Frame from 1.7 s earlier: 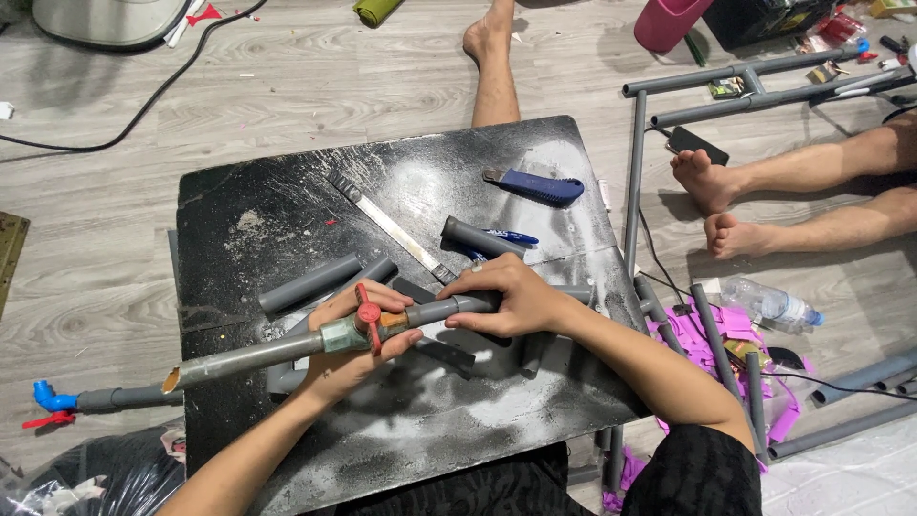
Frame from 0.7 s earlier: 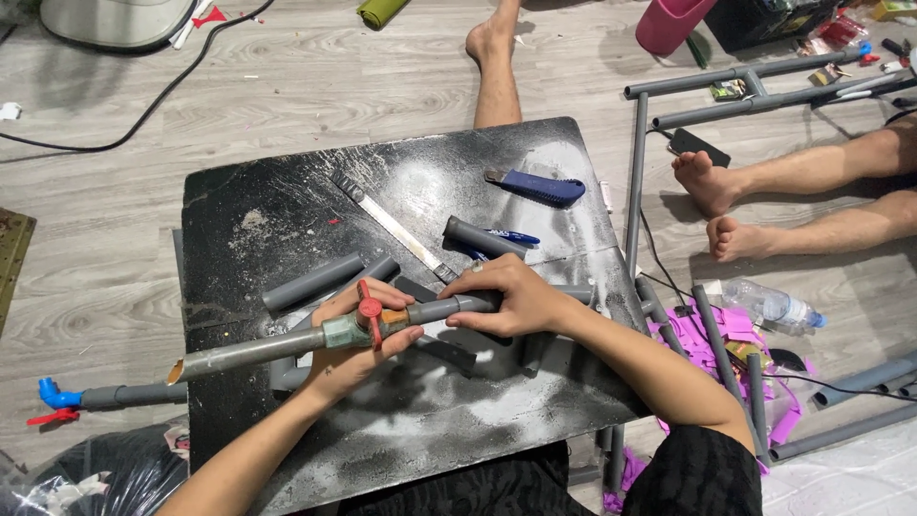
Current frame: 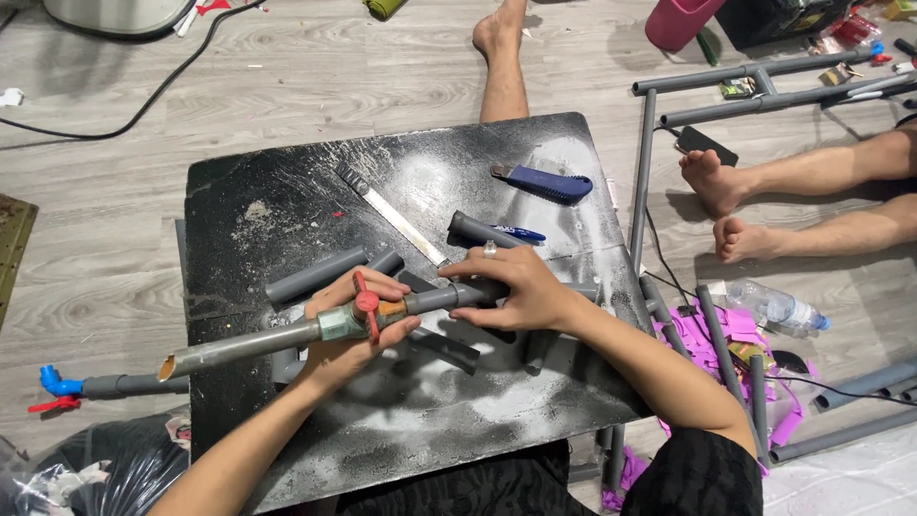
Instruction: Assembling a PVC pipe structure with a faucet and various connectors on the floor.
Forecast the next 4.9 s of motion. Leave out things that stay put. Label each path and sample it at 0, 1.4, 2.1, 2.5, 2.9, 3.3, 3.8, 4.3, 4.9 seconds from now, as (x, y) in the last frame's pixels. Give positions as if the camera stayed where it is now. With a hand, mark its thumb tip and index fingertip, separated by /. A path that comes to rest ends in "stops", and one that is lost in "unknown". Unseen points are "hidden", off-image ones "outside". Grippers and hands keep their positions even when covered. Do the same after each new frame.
pipe assembly with green valve and red handle: (378, 314) (374, 307) (393, 253) (410, 253) (464, 288) (462, 268) (566, 212) (595, 178) (583, 202)
gray PVC pipe piece: (378, 269) (378, 269) (378, 269) (378, 269) (378, 269) (376, 273) (373, 278) (379, 281) (358, 290)
left hand: (419, 316)/(403, 298) (415, 317)/(387, 253) (341, 238)/(341, 219) (353, 263)/(344, 235) (405, 296)/(392, 268) (383, 268)/(372, 249) (395, 284)/(372, 244) (394, 286)/(397, 257) (407, 282)/(412, 261)
right hand: (451, 312)/(445, 279) (452, 314)/(441, 295) (472, 272)/(460, 230) (620, 227)/(485, 235) (470, 324)/(452, 241) (478, 285)/(468, 253) (533, 214)/(515, 241) (481, 247)/(501, 201) (460, 257)/(466, 221)

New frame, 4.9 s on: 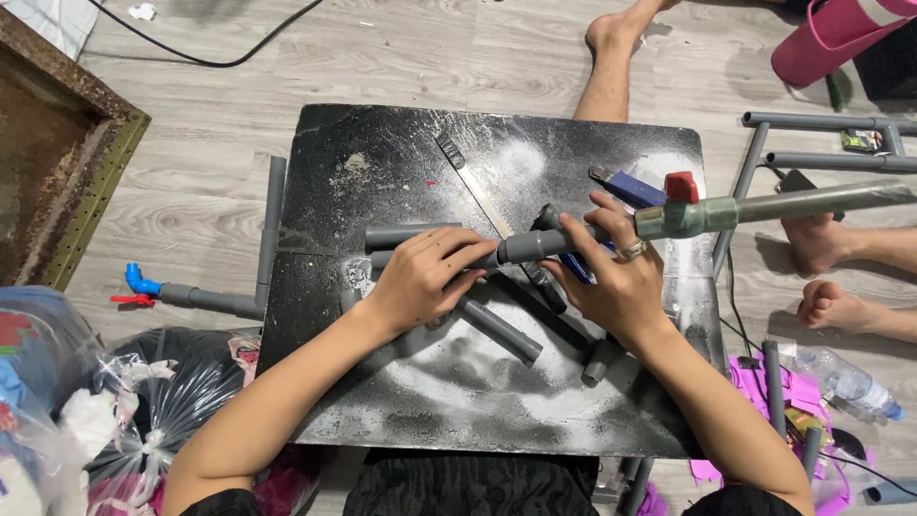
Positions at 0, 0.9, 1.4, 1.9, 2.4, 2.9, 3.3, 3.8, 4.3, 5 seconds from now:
pipe assembly with green valve and red handle: (691, 218) (716, 207) (638, 215) (621, 215) (727, 206) (618, 196) (541, 217) (518, 234) (540, 229) (540, 229)
pipe assembly with blue faucet: (229, 302) (229, 302) (229, 302) (222, 273) (208, 271) (225, 295) stops
wide gray PVC pipe piece: (404, 235) (404, 235) (404, 235) (404, 235) (404, 235) (404, 235) (404, 235) (453, 249) (466, 260) (424, 285)
gray PVC pipe piece: (433, 261) (430, 277) (430, 282) (430, 282) (430, 282) (430, 282) (430, 282) (448, 273) (454, 283) (476, 333)
gray PVC pipe piece: (496, 328) (496, 328) (496, 328) (496, 328) (496, 328) (496, 328) (496, 328) (496, 328) (495, 327) (445, 343)
dark gray pipe with flared rim: (560, 240) (560, 240) (560, 240) (560, 240) (560, 240) (560, 240) (560, 240) (560, 240) (586, 237) (663, 325)
left hand: (483, 262)/(493, 243) (476, 283)/(488, 249) (245, 279)/(174, 252) (266, 271)/(247, 264) (243, 269)/(226, 264) (217, 265)/(178, 244) (404, 359)/(411, 259) (457, 339)/(470, 279) (470, 326)/(461, 297) (448, 306)/(450, 295)
right hand: (543, 249)/(560, 214) (578, 240)/(603, 192) (613, 239)/(636, 192) (610, 240)/(628, 192) (612, 242)/(640, 193) (564, 308)/(573, 285) (553, 305)/(550, 309) (543, 300)/(537, 304) (586, 249)/(589, 220) (654, 348)/(654, 296)

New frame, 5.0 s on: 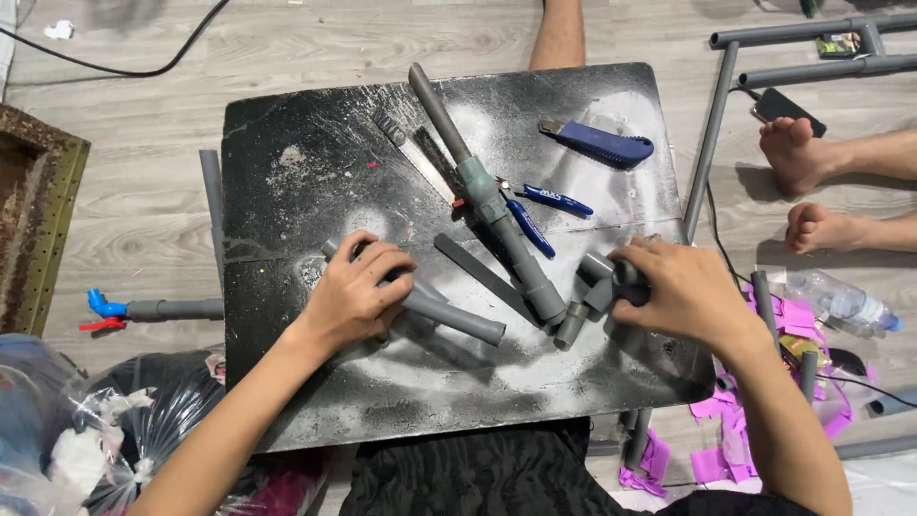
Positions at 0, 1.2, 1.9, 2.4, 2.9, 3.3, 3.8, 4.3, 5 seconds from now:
wide gray PVC pipe piece: (380, 272) (422, 271) (419, 266) (416, 268) (413, 263) (412, 260) (410, 261) (405, 263) (426, 234)
short greenish-gray pipe piece: hidden hidden hidden (580, 223) (674, 168) (737, 153) (760, 152) (762, 172) (625, 229)
gray PVC pipe piece: (444, 312) (449, 349) (462, 308) (458, 308) (466, 304) stops
dark gray pipe with flared rim: (626, 278) (617, 301) (616, 274) (609, 257) stops
gray PVC tee connector: (585, 308) (595, 322) (582, 314) (584, 327) stops
left hand: (414, 289)/(412, 279) (434, 335)/(430, 280) (433, 308)/(438, 267) (434, 304)/(432, 264) (435, 307)/(430, 262) (433, 303)/(431, 257) (433, 303)/(430, 257) (426, 294)/(425, 250) (441, 249)/(457, 218)
right hand: (626, 303)/(621, 251) (627, 329)/(607, 291) (622, 293)/(604, 250) (579, 219)/(588, 192) (663, 182)/(682, 157) (733, 169)/(735, 139) (755, 175)/(739, 153) (769, 188)/(736, 171) (607, 239)/(610, 220)

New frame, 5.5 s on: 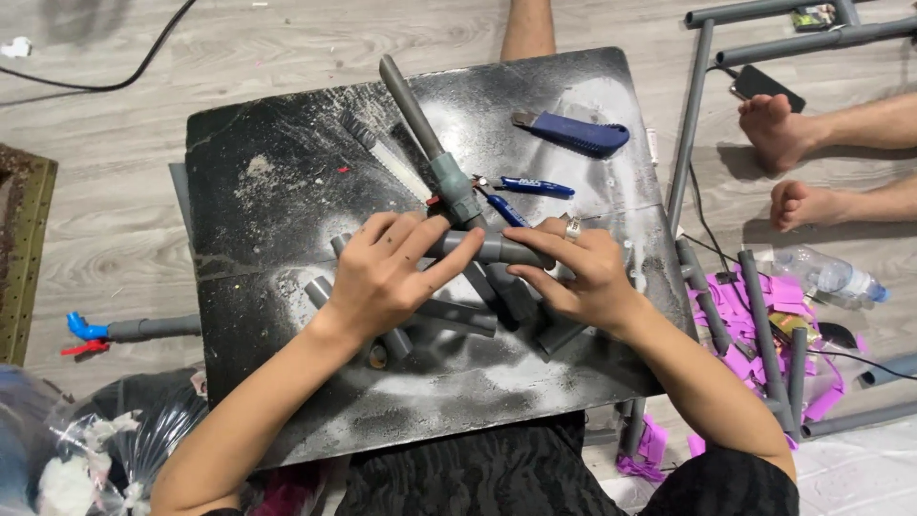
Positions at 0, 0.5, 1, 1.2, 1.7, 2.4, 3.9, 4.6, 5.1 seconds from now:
pipe assembly with green valve and red handle: (458, 196) (458, 196) (458, 196) (458, 196) (458, 196) (458, 196) (469, 202) (699, 63) (722, 84)
wide gray PVC pipe piece: (434, 241) (434, 251) (391, 206) (409, 223) (433, 242) (449, 251) (301, 154) (499, 255) (498, 247)
short greenish-gray pipe piece: (516, 252) (514, 260) (537, 250) (511, 252) (513, 262) (536, 247) (351, 134) (539, 220) (535, 217)
left hand: (450, 235)/(478, 229) (451, 243)/(479, 237) (420, 229)/(403, 178) (433, 235)/(411, 200) (458, 255)/(439, 224) (438, 266)/(457, 219) (323, 159)/(310, 102) (508, 270)/(534, 206) (510, 258)/(536, 199)
right hand: (511, 262)/(507, 233) (512, 264)/(507, 244) (517, 251)/(515, 228) (514, 261)/(513, 239) (505, 269)/(515, 237) (519, 257)/(536, 236) (485, 246)/(491, 190) (652, 63)/(672, 54) (667, 82)/(687, 72)

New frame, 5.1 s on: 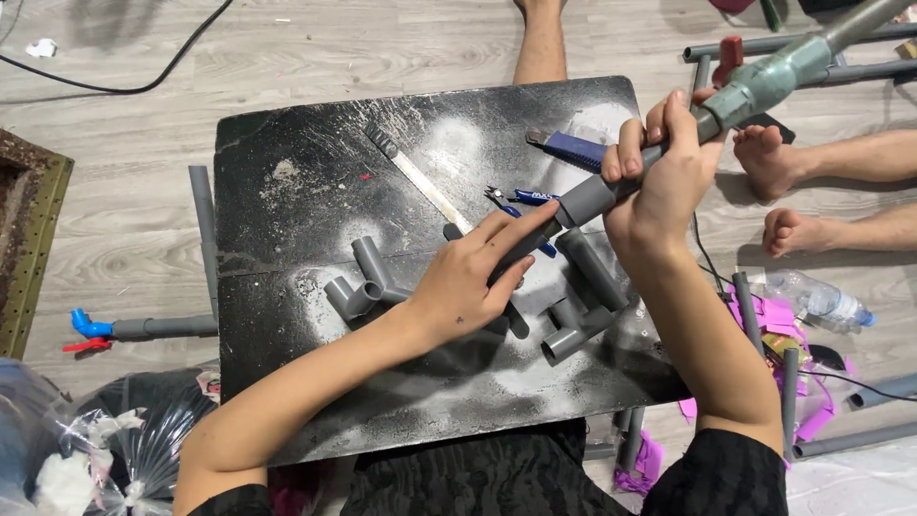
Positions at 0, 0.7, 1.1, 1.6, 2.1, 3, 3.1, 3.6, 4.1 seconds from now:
pipe assembly with green valve and red handle: (734, 103) (751, 140) (749, 137) (569, 156) (559, 164) (544, 208) (547, 200) (550, 214) (505, 207)
wide gray PVC pipe piece: (513, 251) (500, 245) (493, 236) (484, 237) (476, 241) (463, 243) (462, 243) (455, 244) (434, 217)
short greenish-gray pipe piece: (550, 224) (539, 223) (527, 217) hidden hidden hidden hidden (495, 244) hidden
left hand: (524, 263)/(552, 206) (530, 246)/(539, 205) (518, 237)/(521, 196) (514, 239)/(505, 212) (510, 226)/(510, 197) (512, 239)/(499, 217) (510, 237)/(496, 219) (488, 258)/(466, 251) (435, 250)/(434, 220)
right hand: (681, 100)/(699, 91) (685, 139)/(715, 119) (681, 137)/(695, 111) (531, 210)/(544, 191) (511, 239)/(540, 204) (509, 233)/(515, 247) (513, 234)/(514, 243) (515, 233)/(524, 250) (507, 236)/(522, 251)

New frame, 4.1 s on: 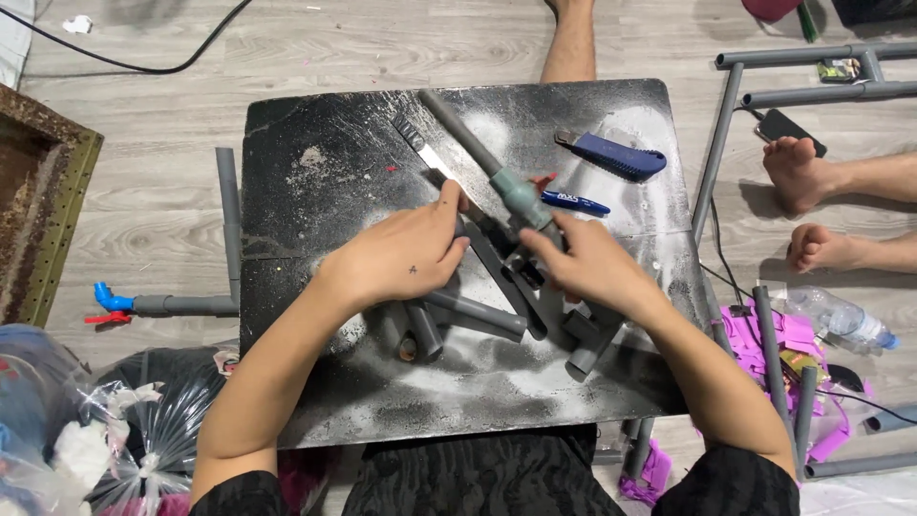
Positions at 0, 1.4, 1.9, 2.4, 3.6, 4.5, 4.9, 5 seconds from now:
pipe assembly with green valve and red handle: (527, 205) (697, 190) (678, 149) (643, 206) (702, 240) (691, 234) stops
wide gray PVC pipe piece: (456, 212) (483, 223) (477, 224) (431, 226) (491, 236) (481, 218) (466, 199) (465, 198)
short greenish-gray pipe piece: hidden hidden hidden (503, 232) (507, 231) (512, 204) (520, 210) (519, 212)
left hand: (457, 245)/(455, 215) (526, 234)/(520, 191) (521, 223)/(499, 198) (538, 266)/(484, 225) (498, 251)/(495, 216) (504, 225)/(505, 191) (523, 224)/(515, 193) (521, 226)/(514, 196)
right hand: (528, 234)/(541, 250) (610, 181)/(626, 183) (565, 181)/(559, 177) (548, 226)/(540, 190) (561, 232)/(604, 222) (552, 235)/(593, 216) stops

